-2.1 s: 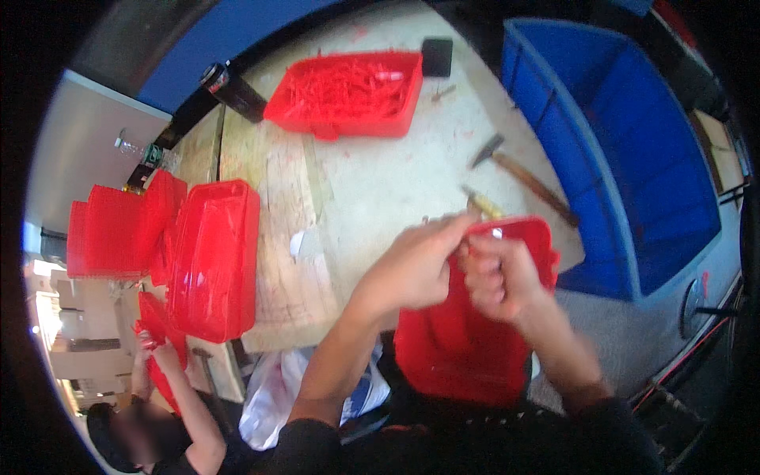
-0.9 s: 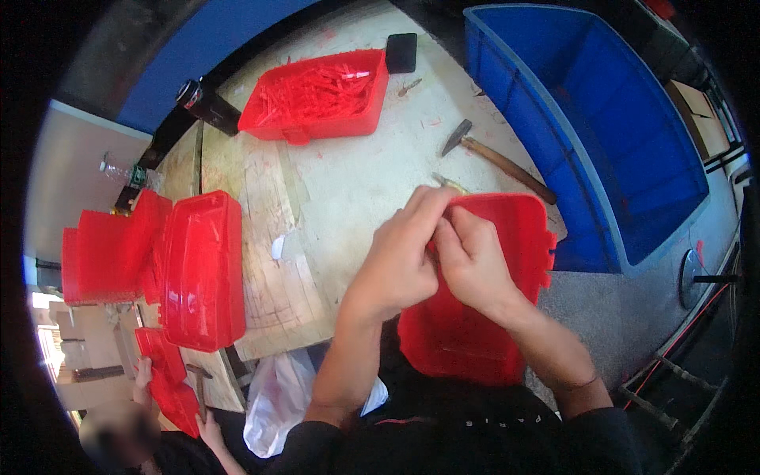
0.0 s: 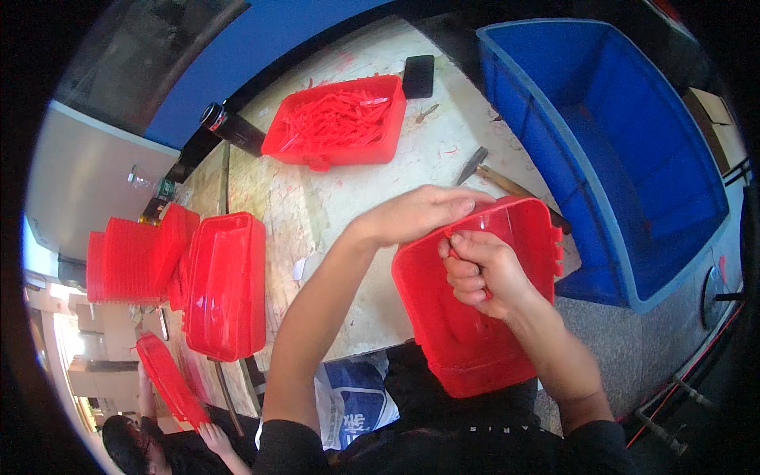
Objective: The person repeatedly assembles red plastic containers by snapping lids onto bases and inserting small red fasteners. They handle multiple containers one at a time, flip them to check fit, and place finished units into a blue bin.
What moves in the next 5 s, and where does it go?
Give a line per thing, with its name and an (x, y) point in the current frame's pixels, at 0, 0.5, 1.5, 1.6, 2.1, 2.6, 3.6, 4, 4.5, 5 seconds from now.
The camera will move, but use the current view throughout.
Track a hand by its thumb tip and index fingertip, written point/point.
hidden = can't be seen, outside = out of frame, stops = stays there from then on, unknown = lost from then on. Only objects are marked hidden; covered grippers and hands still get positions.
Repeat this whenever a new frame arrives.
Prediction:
red plastic toolbox lid: (477, 297) (444, 314) (434, 324) (434, 324) (446, 333) (466, 321) (495, 302) (463, 324) (456, 322) (459, 317)
small red plastic fastener strip: (454, 249) (429, 282) (432, 283) (434, 281) hidden hidden hidden hidden hidden hidden
left hand: (476, 204)/(491, 201) (472, 230)/(490, 215) (459, 245)/(489, 240) (462, 247)/(493, 238) (489, 257)/(508, 241) (471, 212)/(475, 194) (462, 219)/(460, 211) (429, 236)/(433, 229) (428, 236)/(424, 231) (432, 230)/(428, 223)
right hand: (449, 236)/(442, 254) (429, 262)/(420, 281) (437, 263)/(424, 287) (439, 262)/(425, 285) (476, 261)/(474, 282) (457, 208)/(458, 223) (473, 206)/(470, 205) (447, 235)/(464, 240) (445, 234)/(441, 248) (457, 223)/(471, 231)

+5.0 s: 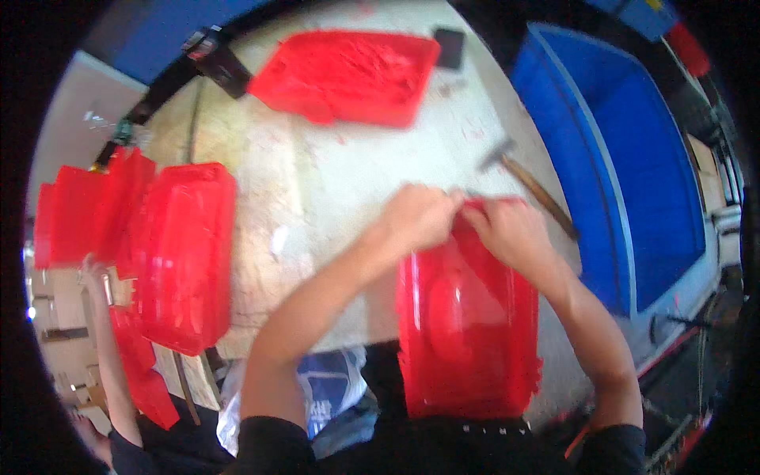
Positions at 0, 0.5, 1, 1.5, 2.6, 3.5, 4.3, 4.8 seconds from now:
red plastic toolbox lid: (468, 311) (440, 298) (399, 288) (460, 311) (416, 312) (420, 308) (412, 311) (414, 313)
bunch of red plastic fastener strips: hidden hidden (399, 59) (484, 254) (463, 231) (424, 213) (415, 220) (424, 222)
left hand: (448, 214)/(443, 205) (445, 201)/(459, 177) (340, 199)/(346, 186) (447, 280)/(458, 225) (379, 213)/(369, 203) (410, 213)/(397, 205) (406, 217)/(397, 203) (412, 222)/(403, 210)
right hand: (479, 212)/(487, 222) (369, 77)/(370, 72) (406, 49)/(413, 53) (517, 257)/(503, 272) (469, 247)/(481, 236) (429, 213)/(446, 219) (419, 219)/(410, 229) (429, 222)/(423, 232)

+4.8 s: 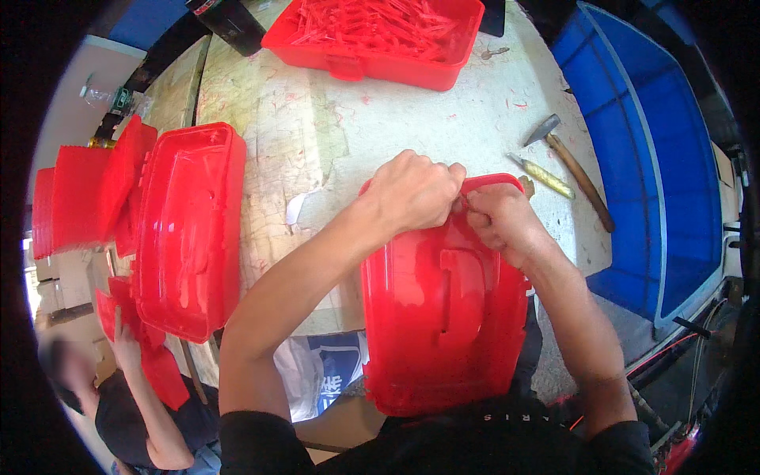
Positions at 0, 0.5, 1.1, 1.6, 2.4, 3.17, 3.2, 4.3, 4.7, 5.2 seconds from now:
red plastic toolbox lid: (445, 297) (444, 296) (452, 298) (454, 295) (458, 291) (471, 292) (471, 293) (475, 285) (474, 284) (435, 266)
bunch of red plastic fastener strips: (463, 197) (466, 194) (476, 216) (465, 194) (479, 187) hidden hidden hidden hidden hidden
left hand: (448, 195)/(438, 182) (442, 192)/(442, 182) (446, 189)/(453, 173) (438, 194)/(459, 169) (459, 186)/(499, 178) (463, 201)/(504, 175) (463, 202)/(505, 176) (484, 181)/(489, 164) (440, 147)/(449, 139) (344, 185)/(350, 154)
right hand: (468, 197)/(462, 209) (469, 190)/(464, 198) (467, 194)/(455, 198) (461, 189)/(453, 195) (482, 182)/(474, 185) (489, 179)/(486, 184) (492, 179)/(491, 182) (527, 186)/(537, 182) (437, 216)/(437, 206) (613, 284)/(614, 261)

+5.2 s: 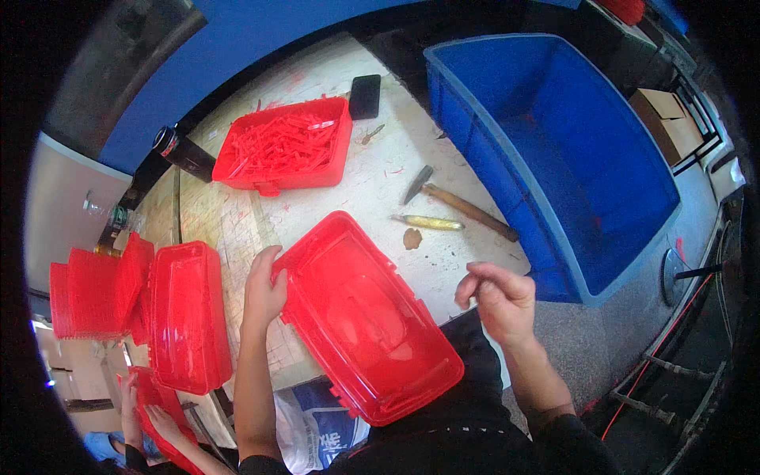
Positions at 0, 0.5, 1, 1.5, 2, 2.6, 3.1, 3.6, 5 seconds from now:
red plastic toolbox lid: (366, 318) (362, 320) (342, 314) (346, 326) (351, 322) (353, 325) (348, 332) (349, 337) (352, 338)
yellow-handled trimming knife: (430, 222) (408, 219) (464, 284) (422, 265) (430, 279) (462, 327) (434, 270) (441, 268) (441, 275)
left hand: (283, 272)/(281, 249) (419, 317)/(426, 302) (351, 244)/(335, 234) (389, 258)/(374, 251) (386, 256)/(373, 250) (390, 259)/(374, 253) (386, 252)/(379, 248) (380, 249)/(381, 243) (379, 249)/(381, 247)
right hand: (478, 286)/(463, 267) (422, 231)/(420, 213) (465, 282)/(461, 288) (421, 259)/(427, 280) (427, 277)/(431, 298) (460, 337)/(463, 351) (435, 272)/(443, 274) (437, 271)/(447, 275) (439, 280)/(450, 283)

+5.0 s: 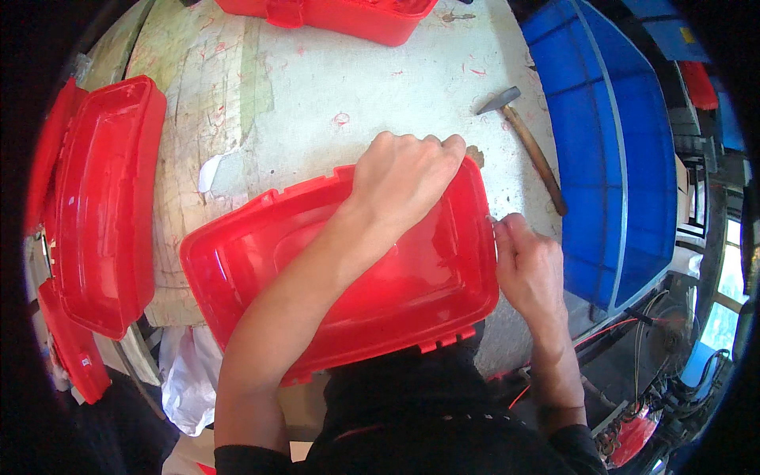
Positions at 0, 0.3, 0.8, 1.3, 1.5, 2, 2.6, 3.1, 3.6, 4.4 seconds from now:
red plastic toolbox lid: (350, 271) (354, 269) (350, 262) (289, 202) (311, 241) (319, 227) (327, 240) (329, 228) (330, 237) (333, 234)
yellow-handled trimming knife: (496, 223) (502, 248) (522, 272) (526, 263) (502, 273) (495, 245) (486, 225) (489, 254) (486, 217) (499, 284)
left hand: (431, 158)/(432, 156) (431, 155)/(433, 153) (435, 159)/(430, 151) (231, 112)/(213, 111) (213, 254)/(186, 243) (424, 166)/(386, 140) (423, 166)/(377, 142) (419, 161)/(375, 127) (447, 156)/(415, 132) (455, 164)/(423, 136)
right hand: (497, 230)/(506, 239) (505, 252)/(513, 261) (508, 282)/(518, 277) (513, 264)/(520, 264) (499, 275)/(495, 273) (495, 243)/(480, 262) (486, 224)/(476, 249) (490, 251)/(480, 273) (486, 216)/(475, 241) (504, 291)/(502, 295)

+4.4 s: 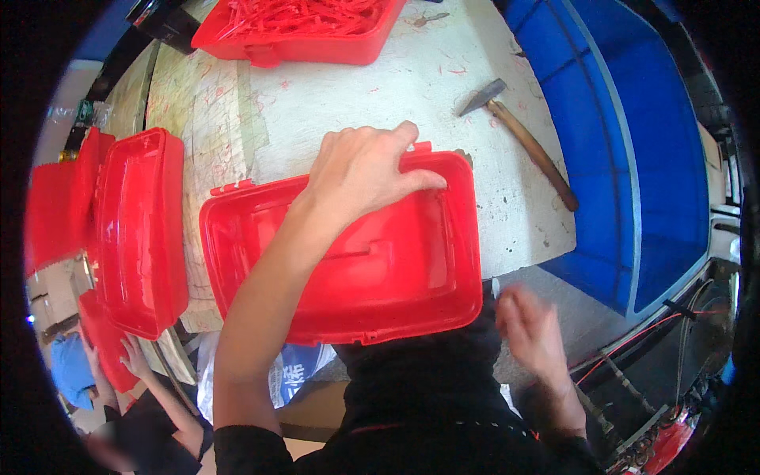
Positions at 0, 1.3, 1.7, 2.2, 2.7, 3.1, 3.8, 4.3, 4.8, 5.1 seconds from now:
red plastic toolbox lid: (347, 247) (359, 248) (334, 209) (308, 262) (350, 206) (327, 210) stops
yellow-handled trimming knife: (496, 291) (497, 259) (551, 291) (472, 275) (503, 226) (523, 190) stops
left hand: (436, 172)/(403, 148) (438, 164)/(409, 147) (340, 107)/(317, 101) (274, 214)/(267, 177) (346, 150)/(325, 131) (287, 203)/(271, 187) (251, 311)/(249, 311) (255, 324)/(250, 322) (214, 375)/(207, 371) (206, 379)/(199, 371)
right hand: (503, 299)/(502, 303) (488, 276)/(503, 276) (538, 288)/(547, 286) (474, 276)/(470, 279) (508, 197)/(511, 190) (544, 243)/(537, 235) (448, 345)/(450, 333) (383, 361)/(386, 350) (334, 395)/(331, 385) (338, 406)/(335, 396)

